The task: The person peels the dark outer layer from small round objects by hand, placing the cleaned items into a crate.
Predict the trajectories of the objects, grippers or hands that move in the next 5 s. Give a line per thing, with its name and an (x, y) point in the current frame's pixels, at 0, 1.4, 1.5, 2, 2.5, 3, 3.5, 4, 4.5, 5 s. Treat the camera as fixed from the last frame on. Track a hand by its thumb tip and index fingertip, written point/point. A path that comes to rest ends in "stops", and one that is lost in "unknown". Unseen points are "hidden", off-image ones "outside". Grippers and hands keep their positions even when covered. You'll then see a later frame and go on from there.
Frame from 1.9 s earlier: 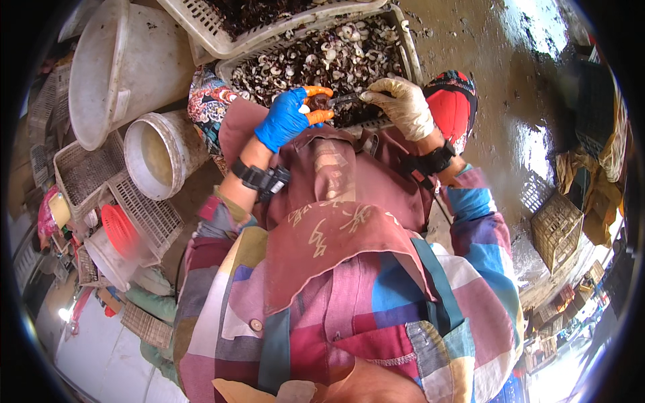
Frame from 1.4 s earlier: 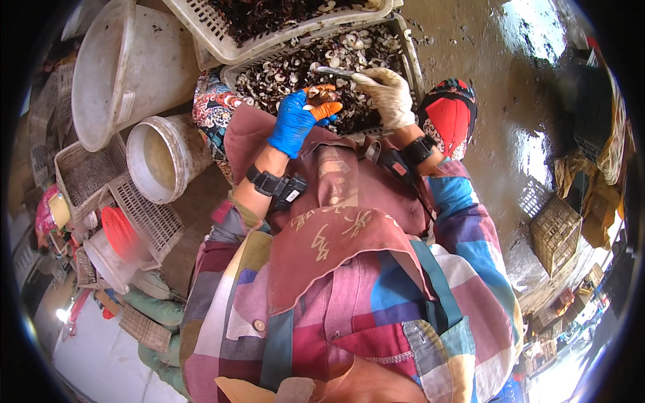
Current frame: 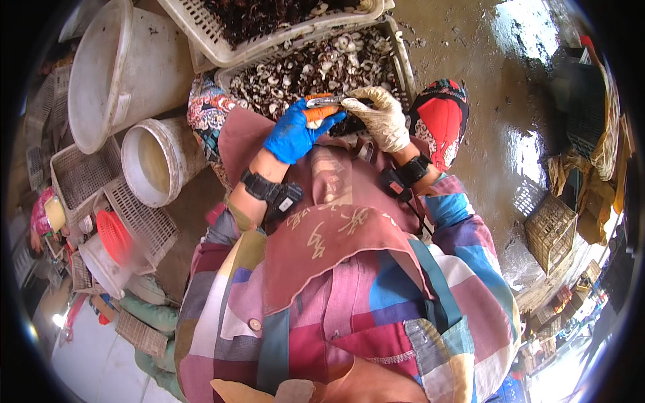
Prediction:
small metal peeling knife: (328, 100) (326, 104) (344, 94) (332, 98) (330, 103) (347, 100) (347, 92) (332, 104) (332, 99) (340, 98)

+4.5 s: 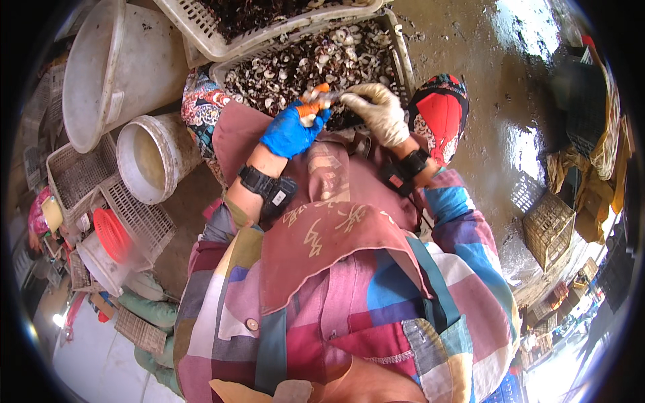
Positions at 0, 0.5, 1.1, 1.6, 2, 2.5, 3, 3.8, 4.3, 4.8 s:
small metal peeling knife: (330, 95) (338, 94) (329, 101) (339, 98) (340, 96) (352, 80) (337, 69) (345, 99) (332, 79) (323, 104)
peeled white water chestnut: (307, 120) (306, 122) (306, 124) (295, 80) hidden hidden hidden hidden hidden hidden
water chestnut: (321, 101) (321, 105) (322, 108) (304, 69) (297, 52) (287, 32) (298, 87) (301, 107) (293, 108) (297, 113)
water chestnut: hidden hidden hidden hidden hidden (310, 7) (313, 76) (316, 98) (312, 96) (322, 100)
left hand: (315, 106)/(324, 91) (315, 112)/(323, 96) (321, 108)/(325, 95) (300, 51)/(315, 51) (333, 1)/outside (300, 13)/outside (323, 85)/(327, 62) (324, 111)/(325, 88) (324, 106)/(321, 85) (327, 112)/(328, 92)
right hand: (349, 99)/(352, 94) (353, 98)/(355, 94) (348, 102)/(349, 98) (353, 102)/(355, 102) (353, 100)/(355, 101) (365, 86)/(361, 88) (356, 74)/(359, 71) (367, 95)/(370, 90) (348, 85)/(348, 81) (351, 101)/(351, 93)

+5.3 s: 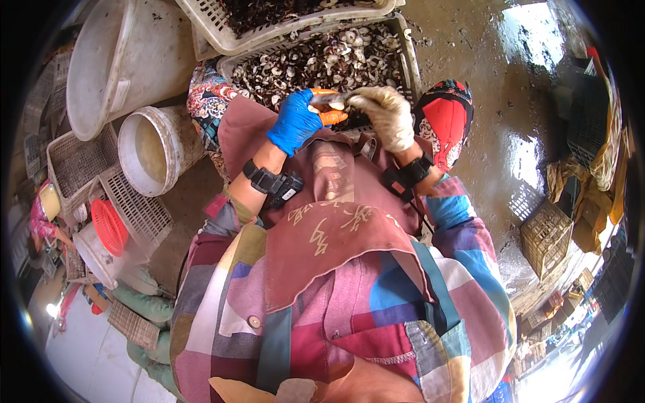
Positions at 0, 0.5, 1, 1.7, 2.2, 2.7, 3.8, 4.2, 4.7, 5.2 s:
small metal peeling knife: (332, 98) (362, 80) (312, 84) (335, 92) (334, 93) (350, 77) (329, 76) (320, 66) (315, 56) (332, 73)
water chestnut: (309, 114) (312, 119) (311, 113) (310, 104) (306, 103) (301, 102) (292, 88) (284, 80) (316, 94) (308, 87)
water chestnut: (329, 104) (327, 93) (329, 99) (327, 98) (325, 99) (322, 91) (306, 74) (297, 66) (335, 85) (328, 76)
left hand: (341, 117)/(340, 96) (330, 101)/(330, 86) (346, 112)/(343, 90) (341, 111)/(340, 91) (338, 110)/(336, 95) (335, 108)/(331, 84) (322, 83)/(310, 65) (315, 73)/(301, 58) (346, 97)/(335, 77) (338, 91)/(335, 69)
right hand: (358, 100)/(359, 95) (374, 89)/(376, 86) (336, 88)/(336, 87) (358, 97)/(360, 91) (355, 99)/(357, 91) (370, 86)/(370, 83) (348, 82)/(349, 81) (338, 73)/(341, 71) (335, 64)/(336, 68) (353, 81)/(358, 71)

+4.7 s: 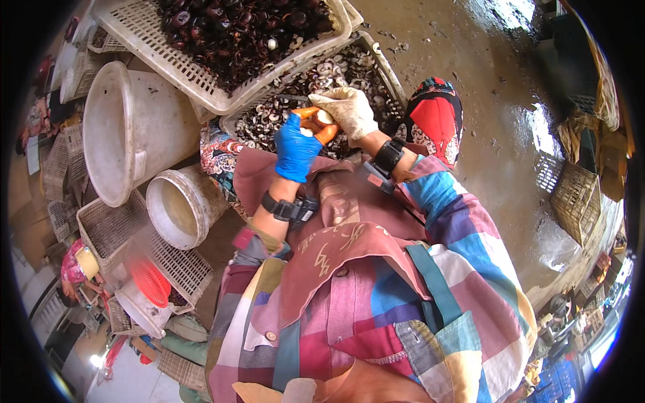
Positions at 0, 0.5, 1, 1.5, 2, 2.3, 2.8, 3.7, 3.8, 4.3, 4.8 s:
small metal peeling knife: (296, 98) (313, 110) (336, 93) (330, 106) (320, 124) (319, 126) (326, 117) (322, 130) (337, 120) (339, 112) (319, 125)
water chestnut: (306, 132) (297, 128) (309, 142) (308, 144) (312, 150) (313, 154) (308, 152) (313, 161) (313, 163) (313, 156) (317, 149)
water chestnut: (321, 119) (311, 114) (319, 118) (319, 123) (324, 132) (321, 134) (317, 129) (325, 141) (328, 142) (327, 134) (323, 126)
left hand: (333, 128)/(319, 112) (324, 124)/(316, 105) (318, 127)/(320, 103) (318, 128)/(318, 115) (316, 131)/(320, 119) (316, 138)/(324, 123) (315, 133)/(318, 116) (324, 142)/(309, 118) (327, 142)/(303, 115) (317, 134)/(328, 120) (316, 133)/(319, 115)
right hand: (314, 100)/(319, 103) (333, 111)/(335, 101) (352, 98)/(354, 94) (347, 108)/(350, 106) (340, 124)/(342, 116) (336, 121)/(339, 113) (345, 116)/(346, 109) (339, 127)/(341, 124) (348, 118)/(352, 116) (352, 114)/(355, 114) (340, 125)/(342, 115)

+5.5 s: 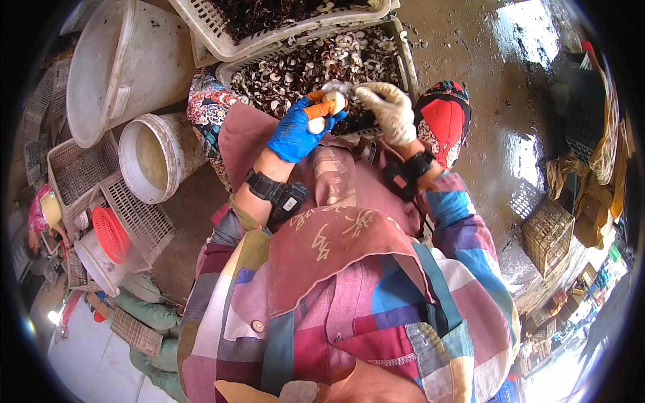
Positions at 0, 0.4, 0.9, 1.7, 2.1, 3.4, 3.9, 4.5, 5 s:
small metal peeling knife: (343, 88) (351, 85) (348, 88) (339, 93) (352, 86) (357, 100) (348, 96) (361, 88) (353, 46)
water chestnut: (315, 125) (311, 128) (309, 132) (307, 130) hidden (139, 89) hidden hidden hidden
water chestnut: (335, 102) (330, 105) (330, 107) (328, 108) (331, 109) (136, 51) hidden hidden hidden
water chestnut: hidden hidden hidden hidden hidden hidden hidden outside (311, 45)
left hand: (328, 104)/(334, 90) (323, 106)/(330, 92) (323, 110)/(331, 91) (325, 111)/(326, 90) (334, 115)/(323, 86) (149, 71)/(146, 55) (179, 88)/(167, 79) outside (329, 57)/(323, 32)
right hand: (361, 91)/(361, 88) (370, 92)/(369, 88) (363, 91)/(362, 88) (356, 97)/(357, 92) (365, 93)/(365, 90) (366, 98)/(367, 102) (362, 98)/(363, 102) (377, 94)/(372, 98) (374, 54)/(375, 48)

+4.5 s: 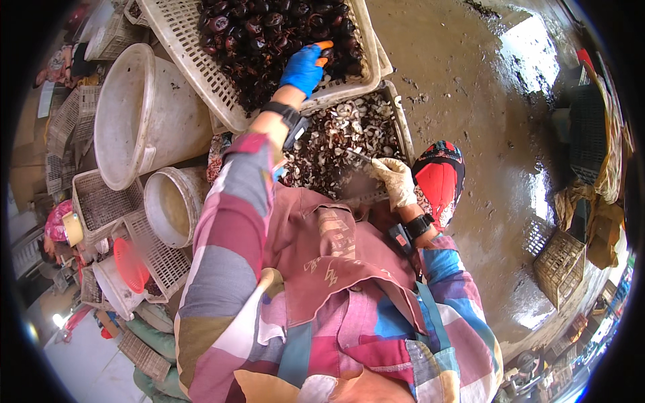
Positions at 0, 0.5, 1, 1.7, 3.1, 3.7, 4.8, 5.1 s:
small metal peeling knife: (360, 156) (347, 122) (342, 135) (337, 139) (343, 155) (355, 154) (320, 149) (337, 149)
water chestnut: (328, 53) (310, 124) (305, 134) (314, 153) (327, 168) (331, 175) (330, 165) (327, 163)
left hand: (322, 63)/(331, 46) (326, 135)/(320, 110) (322, 148)/(315, 121) (330, 165)/(327, 149) (333, 179)/(333, 161) (341, 188)/(338, 171) (339, 178)/(336, 157) (340, 174)/(335, 155)
right hand: (375, 161)/(371, 165) (365, 129)/(367, 122) (360, 140)/(362, 133) (355, 144)/(354, 143) (359, 160)/(359, 154) (368, 156)/(369, 151) (336, 158)/(339, 156) (355, 158)/(355, 153)

